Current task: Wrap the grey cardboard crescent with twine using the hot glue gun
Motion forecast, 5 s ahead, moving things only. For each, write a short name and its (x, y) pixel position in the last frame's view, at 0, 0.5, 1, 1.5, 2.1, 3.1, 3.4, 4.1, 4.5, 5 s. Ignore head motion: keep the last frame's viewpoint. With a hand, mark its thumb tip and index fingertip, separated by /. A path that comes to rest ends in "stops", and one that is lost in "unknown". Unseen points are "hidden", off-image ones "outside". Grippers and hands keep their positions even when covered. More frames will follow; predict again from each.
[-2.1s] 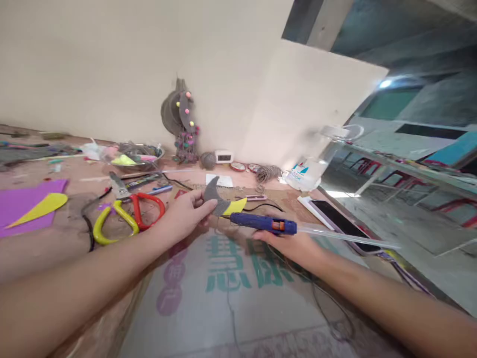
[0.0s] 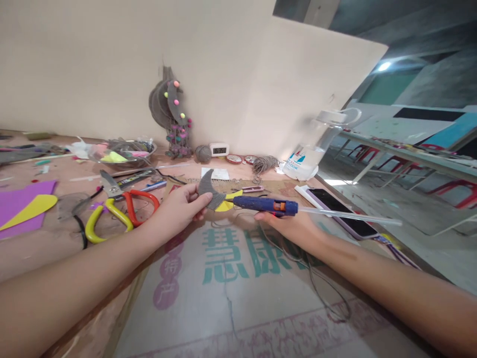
grey and yellow cardboard crescent: (215, 198) (215, 198) (218, 198) (217, 197) (216, 195) (219, 207) (222, 209) (224, 210) (225, 211) (226, 217)
blue hot glue gun: (266, 205) (266, 202) (274, 189) (266, 140) (234, 161) stops
grey twine strand: (310, 271) (310, 271) (310, 271) (310, 271) (310, 271) (314, 283) (315, 282) (313, 270) stops
left hand: (214, 196)/(206, 204) (214, 196)/(210, 202) (215, 196)/(212, 203) (215, 194)/(213, 202) (214, 193)/(211, 198) (218, 201)/(223, 206) (229, 228)/(225, 209) (229, 224)/(222, 214) (230, 224)/(222, 214) (230, 228)/(224, 214)
right hand: (254, 213)/(254, 202) (256, 210)/(260, 208) (263, 195)/(263, 200) (261, 152)/(261, 154) (238, 167)/(240, 166) (235, 211)/(230, 212) (237, 204)/(232, 206) (240, 198)/(238, 202) (242, 207)/(233, 204) (241, 210)/(238, 215)

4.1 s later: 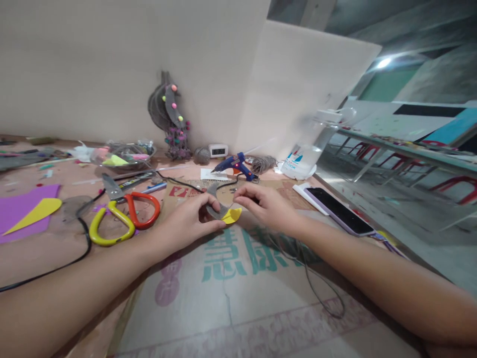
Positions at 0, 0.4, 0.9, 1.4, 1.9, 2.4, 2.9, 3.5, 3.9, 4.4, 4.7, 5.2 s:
grey and yellow cardboard crescent: (222, 211) (223, 211) (224, 217) (219, 213) (221, 217) (224, 216) (226, 218) (229, 218) (228, 210) (229, 210) (229, 210) (232, 184)
left hand: (227, 223)/(220, 214) (227, 224)/(220, 214) (227, 228)/(222, 214) (212, 203)/(218, 194) (214, 206)/(221, 204) (224, 228)/(223, 209) (226, 227)/(224, 214) (222, 222)/(226, 212) (223, 224)/(227, 209) (222, 223)/(229, 209) (223, 219)/(233, 204) (209, 198)/(208, 186)
right hand: (237, 199)/(235, 203) (240, 207)/(232, 204) (238, 210)/(236, 215) (236, 210)/(235, 215) (237, 209)/(235, 214) (237, 209)/(236, 215) (237, 211)/(236, 217) (239, 203)/(232, 197) (237, 215)/(238, 217) (237, 215)/(238, 217) (239, 214)/(240, 216) (246, 193)/(247, 198)

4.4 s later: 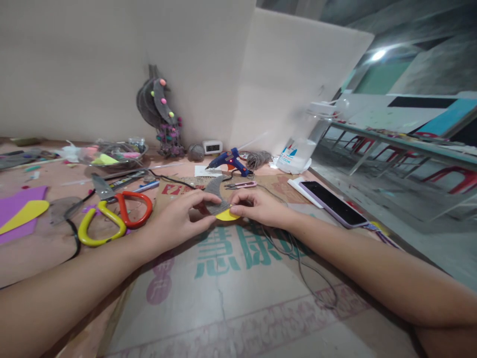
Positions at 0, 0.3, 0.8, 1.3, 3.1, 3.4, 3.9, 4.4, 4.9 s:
grey and yellow cardboard crescent: (222, 206) (222, 205) (225, 180) (219, 188) (217, 192) (214, 197) (213, 202) (210, 195) (209, 195)
grey twine strand: (299, 264) (299, 263) (301, 262) (302, 259) (292, 246) (293, 247) (296, 253) stops
left hand: (214, 218)/(222, 204) (215, 214)/(225, 200) (201, 194)/(200, 182) (205, 199)/(206, 188) (197, 188)/(203, 185) (205, 191)/(208, 199) (204, 193)/(201, 205) (204, 190)/(205, 196) (202, 187)/(203, 196)
right hand: (231, 210)/(232, 212) (232, 209)/(234, 212) (238, 187)/(240, 193) (234, 193)/(237, 199) (231, 196)/(234, 202) (230, 200)/(232, 208) (235, 194)/(237, 202) (255, 166)/(253, 165) (227, 168)/(231, 164)

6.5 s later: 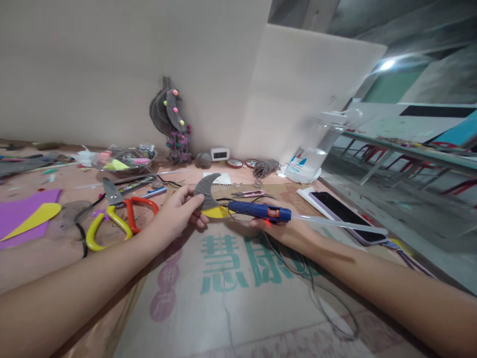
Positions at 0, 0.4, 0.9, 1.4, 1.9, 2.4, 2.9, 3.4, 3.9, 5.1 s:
grey and yellow cardboard crescent: (208, 199) (208, 199) (208, 200) (209, 200) (208, 199) (209, 200) (209, 198) (215, 202) (214, 201) (214, 206)
blue hot glue gun: (260, 211) (259, 211) (259, 212) (259, 212) (259, 211) (258, 211) (276, 183) (238, 157) (228, 165) (228, 166)
right hand: (251, 220)/(246, 209) (251, 221)/(249, 216) (252, 220)/(251, 217) (251, 220)/(246, 213) (251, 221)/(250, 215) (251, 220)/(248, 213) (266, 190)/(264, 207) (235, 165)/(238, 167) (233, 170)/(235, 169) (239, 203)/(239, 207)

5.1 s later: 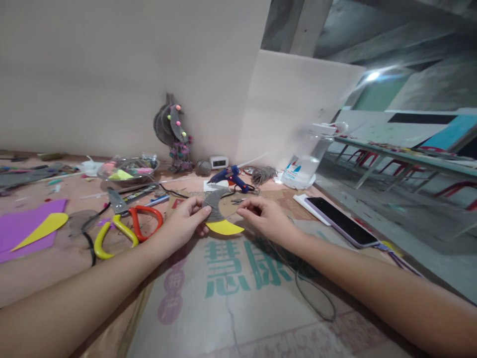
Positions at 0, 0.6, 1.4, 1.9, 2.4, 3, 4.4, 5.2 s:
grey and yellow cardboard crescent: (215, 214) (216, 212) (216, 211) (216, 213) (217, 215) (218, 218) (216, 214) (231, 214)
left hand: (215, 208)/(210, 209) (214, 206)/(211, 209) (218, 210)/(216, 214) (218, 211)/(216, 217) (220, 213)/(217, 217) (220, 214)/(217, 220) (214, 207)/(211, 214) (224, 223)/(225, 220)
right hand: (239, 210)/(239, 214) (245, 201)/(237, 195) (231, 224)/(230, 230) (233, 220)/(232, 227) (232, 219)/(231, 224) (232, 217)/(231, 223) (239, 208)/(236, 213) (248, 197)/(248, 207)

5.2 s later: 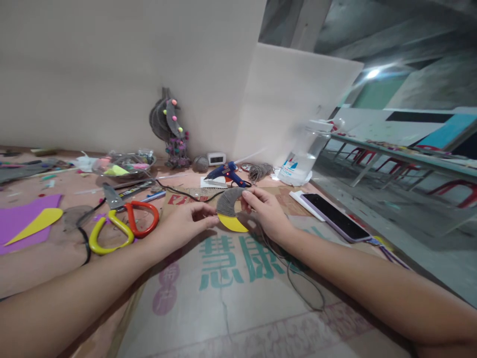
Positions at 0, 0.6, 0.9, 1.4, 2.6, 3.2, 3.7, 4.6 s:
grey and yellow cardboard crescent: (227, 209) (226, 209) (227, 210) (222, 214) (214, 214) (222, 222) (219, 226) (222, 222)
left hand: (219, 217)/(220, 215) (212, 206)/(211, 213) (203, 197)/(203, 211) (213, 207)/(214, 214) (211, 204)/(209, 212) (217, 212)/(220, 216) (216, 211)/(220, 210) (215, 210)/(213, 213)
right hand: (244, 192)/(243, 202) (243, 192)/(242, 203) (243, 193)/(242, 203) (239, 198)/(240, 209) (224, 217)/(220, 209) (230, 211)/(223, 217) (225, 219)/(224, 210) (227, 213)/(228, 218)

